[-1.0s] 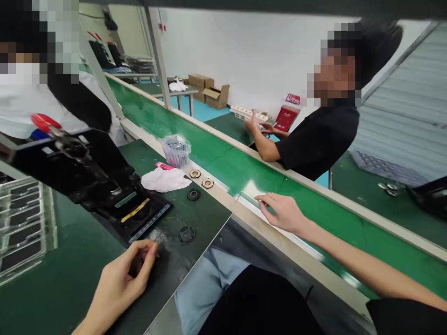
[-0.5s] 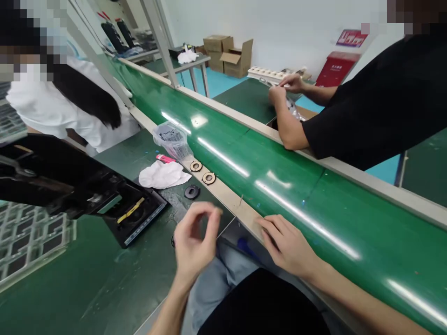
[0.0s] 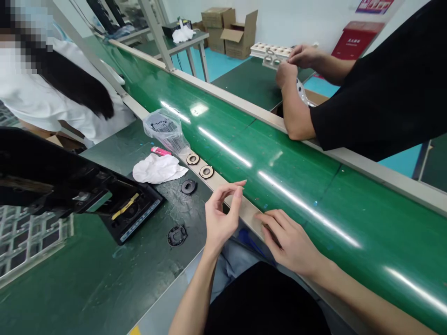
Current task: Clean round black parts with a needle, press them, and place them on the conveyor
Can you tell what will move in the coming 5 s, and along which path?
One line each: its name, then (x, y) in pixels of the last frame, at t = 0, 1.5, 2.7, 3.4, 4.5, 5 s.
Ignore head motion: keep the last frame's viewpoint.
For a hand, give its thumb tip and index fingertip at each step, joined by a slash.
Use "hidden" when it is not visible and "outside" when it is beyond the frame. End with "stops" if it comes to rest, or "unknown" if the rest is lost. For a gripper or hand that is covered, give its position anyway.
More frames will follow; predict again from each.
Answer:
thin metal needle tool: (237, 184) (161, 195) (148, 192) (185, 217) (176, 231) (179, 223)
round black part: (177, 234) (172, 242) (173, 239) (175, 240) (172, 244) (175, 240)
left hand: (242, 189)/(242, 189) (180, 253)/(174, 233) (180, 249)/(171, 232) (183, 245)/(168, 232) (186, 244)/(164, 228) (188, 245)/(162, 238)
right hand: (265, 227)/(255, 220) (152, 205)/(150, 207) (142, 210)/(149, 212) (178, 229)/(180, 233) (170, 236)/(174, 243) (173, 227)/(178, 232)

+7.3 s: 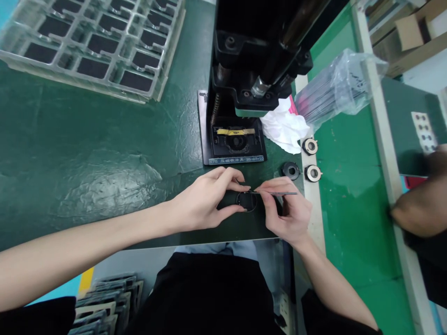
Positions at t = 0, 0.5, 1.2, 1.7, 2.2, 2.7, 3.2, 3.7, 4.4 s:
thin metal needle tool: (276, 193) (273, 192) (328, 175) (341, 275) (333, 263) (374, 182) hidden hidden hidden
round black part: (247, 200) (248, 200) (248, 201) (254, 198) (230, 148) (241, 137) stops
left hand: (243, 209)/(244, 187) (244, 208)/(245, 186) (244, 206)/(240, 189) (239, 204)/(243, 186) (230, 147)/(226, 120) (226, 152)/(195, 102) (223, 156)/(196, 95) (222, 152)/(190, 105) (222, 151)/(190, 106)
right hand: (264, 194)/(262, 195) (263, 193)/(259, 194) (316, 178)/(306, 182) (324, 266)/(331, 255) (328, 261)/(317, 252) (369, 185)/(339, 189) unknown

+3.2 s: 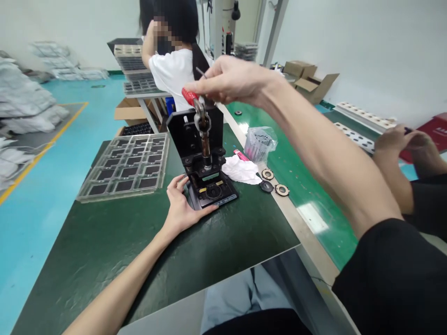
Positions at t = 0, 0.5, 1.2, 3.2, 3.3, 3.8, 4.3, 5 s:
round black part: (214, 192) (214, 192) (214, 192) (339, 154) (340, 156) (337, 158) stops
round black part: hidden hidden hidden (287, 205) (287, 205) (274, 205) (246, 222) (232, 232)
red-handled press lever: (190, 95) (196, 87) hidden (191, 94) stops
left hand: (213, 205)/(184, 177) (211, 203)/(182, 183) (210, 202)/(183, 183) (244, 245)/(259, 241) (247, 239)/(261, 237) (273, 213)/(275, 199) (249, 228)/(248, 217) (246, 239)/(245, 224)
right hand: (186, 84)/(213, 103) (190, 101)/(191, 91) unknown

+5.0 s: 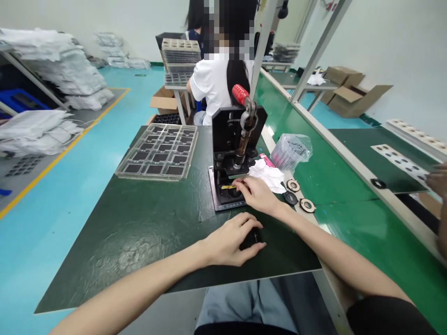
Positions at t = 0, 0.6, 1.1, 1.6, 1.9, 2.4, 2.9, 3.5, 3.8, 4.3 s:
thin metal needle tool: hidden (278, 211) (277, 221) (277, 223) (270, 225) (249, 180) (268, 194) (269, 225) (267, 228) (256, 227)
left hand: (264, 247)/(264, 231) (254, 245)/(258, 221) (252, 246)/(260, 221) (254, 262)/(253, 221) (249, 261)/(251, 226) (262, 259)/(254, 220) (261, 256)/(253, 222) (261, 255)/(253, 221) (260, 253)/(253, 220) (257, 249)/(253, 220)
right hand: (236, 183)/(234, 189) (266, 215)/(263, 218) (267, 224)/(264, 227) (264, 227)/(266, 235) (257, 229)/(258, 237) (240, 180)/(244, 186) (256, 194)/(258, 201) (259, 228)/(259, 234) (258, 228)/(258, 236) (255, 227)/(256, 235)

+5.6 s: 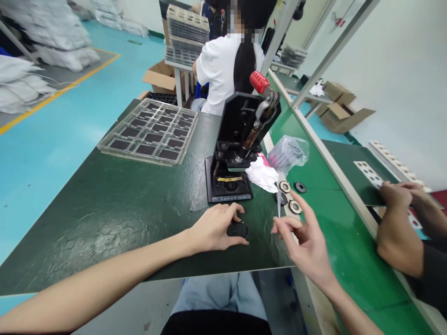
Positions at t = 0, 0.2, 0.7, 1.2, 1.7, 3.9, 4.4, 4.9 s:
thin metal needle tool: (279, 207) (262, 216) (251, 216) (255, 215) hidden (266, 60) (266, 174) hidden
round black part: (240, 230) (240, 229) (242, 228) (242, 227) (237, 229) (232, 181) stops
red-handled press lever: (260, 82) (260, 82) (260, 82) (260, 82) (260, 82) (256, 79) (256, 149) (260, 77)
left hand: (246, 247)/(242, 215) (246, 246)/(242, 215) (246, 248)/(243, 216) (247, 247)/(243, 215) (242, 240)/(242, 215) (229, 188)/(220, 176) (230, 191)/(205, 172) (229, 190)/(206, 171)
right hand: (279, 220)/(285, 196) (271, 233)/(262, 227) (253, 214)/(254, 224) (252, 217)/(249, 223) (242, 223)/(242, 230) (242, 58)/(256, 91) (251, 157)/(250, 153) (269, 112)/(266, 133)

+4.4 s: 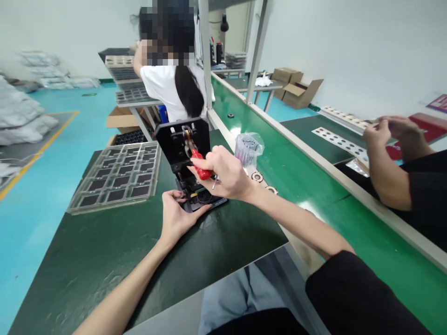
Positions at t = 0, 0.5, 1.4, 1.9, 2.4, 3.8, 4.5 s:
thin metal needle tool: (214, 183) hidden hidden hidden hidden (213, 188) (245, 208)
round black part: (205, 195) (205, 195) (318, 135) (344, 196) stops
round black part: (246, 192) (246, 192) (246, 192) (246, 192) (364, 239) (215, 242) (221, 238)
red-handled press lever: (201, 166) (180, 110) stops
left hand: (208, 205)/(179, 197) (206, 204)/(180, 195) (217, 219)/(210, 220) (215, 222)/(214, 217) unknown
right hand: (195, 175)/(195, 171) (203, 130)/(212, 146) (296, 135)/(302, 144) (320, 164)/(323, 165) (328, 244)/(336, 249) (208, 188)/(208, 193) (240, 210)/(238, 213)

